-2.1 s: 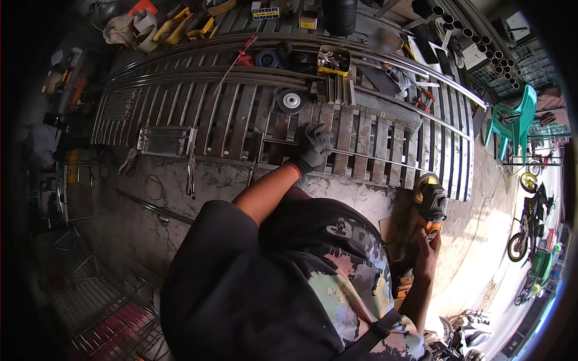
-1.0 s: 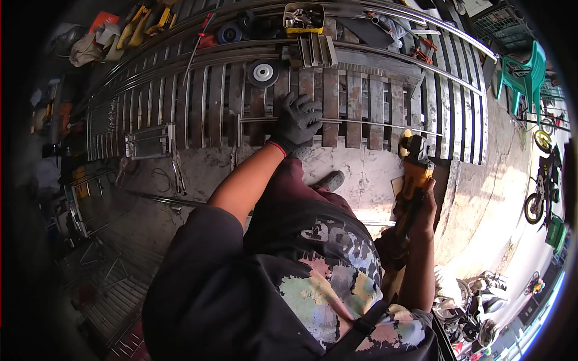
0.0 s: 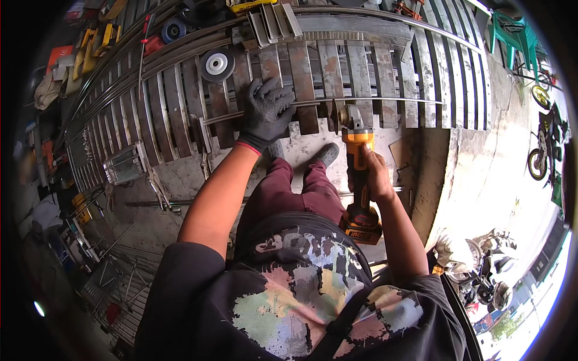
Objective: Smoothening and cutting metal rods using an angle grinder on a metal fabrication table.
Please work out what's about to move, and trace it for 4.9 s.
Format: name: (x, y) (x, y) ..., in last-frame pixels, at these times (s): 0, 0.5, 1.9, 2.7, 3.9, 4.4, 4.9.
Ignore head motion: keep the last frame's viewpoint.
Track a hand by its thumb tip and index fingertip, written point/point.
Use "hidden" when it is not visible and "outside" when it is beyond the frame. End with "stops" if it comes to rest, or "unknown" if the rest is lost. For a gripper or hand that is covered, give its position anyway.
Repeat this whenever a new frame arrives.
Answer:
right hand: (367, 144)/(352, 162) (359, 141)/(346, 161) (358, 138)/(344, 157) (357, 137)/(345, 157) (358, 137)/(345, 156) (361, 140)/(347, 158) (364, 143)/(356, 155)

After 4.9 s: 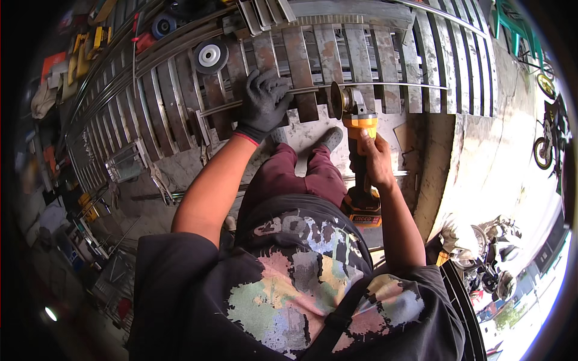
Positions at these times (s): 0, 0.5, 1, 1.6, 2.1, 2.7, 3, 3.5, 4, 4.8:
right hand: (363, 129)/(356, 141) (354, 125)/(352, 139) stops

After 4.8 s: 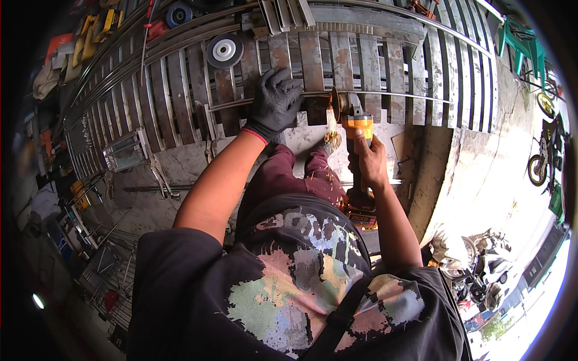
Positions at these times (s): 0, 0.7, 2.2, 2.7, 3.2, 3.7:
yellow and black cordless angle grinder: (359, 152) (361, 151) (360, 150) (377, 158) (402, 205) (364, 187)
thin steel rod: (271, 97) (272, 97) (272, 98) (271, 94) (290, 70) (230, 172)
left hand: (298, 98)/(302, 89) (299, 98)/(302, 89) (300, 101)/(304, 90) (303, 95)/(300, 87) (308, 72)/(304, 72) (230, 151)/(250, 147)
right hand: (358, 128)/(355, 144) (359, 127)/(356, 144) (358, 127)/(357, 143) (379, 140)/(375, 148) (388, 198)/(402, 191) (343, 198)/(370, 178)

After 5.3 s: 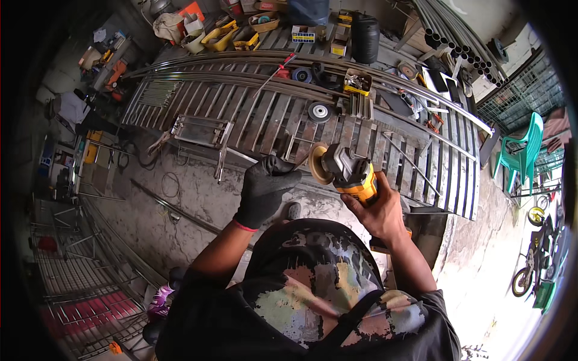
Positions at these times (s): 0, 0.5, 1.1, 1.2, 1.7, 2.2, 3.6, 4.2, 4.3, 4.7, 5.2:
yellow and black cordless angle grinder: (359, 185) (375, 175) (368, 176) (367, 174) (386, 165) (397, 170) (389, 161) (368, 163) (363, 164) (361, 166) (360, 169)
thin steel rod: (275, 184) (269, 176) (272, 169) (272, 168) (291, 123) (295, 114) (282, 144) (275, 157) (275, 158) (273, 162) (268, 165)
left hand: (297, 176)/(291, 177) (288, 167)/(282, 168) (285, 156)/(288, 159) (282, 155)/(287, 157) (283, 128)/(311, 124) (300, 122)/(304, 129) (285, 138)/(294, 142) (289, 143)/(304, 146) (288, 145)/(303, 149) (290, 151)/(298, 153) (290, 159)/(293, 154)
right hand: (344, 198)/(367, 180) (360, 184)/(379, 172) (354, 185)/(373, 172) (355, 185)/(373, 171) (371, 172)/(388, 164) (381, 175)/(397, 167) (373, 168)/(390, 156) (351, 176)/(376, 155) (347, 178)/(374, 155) (347, 180)/(371, 160) (344, 185)/(370, 158)

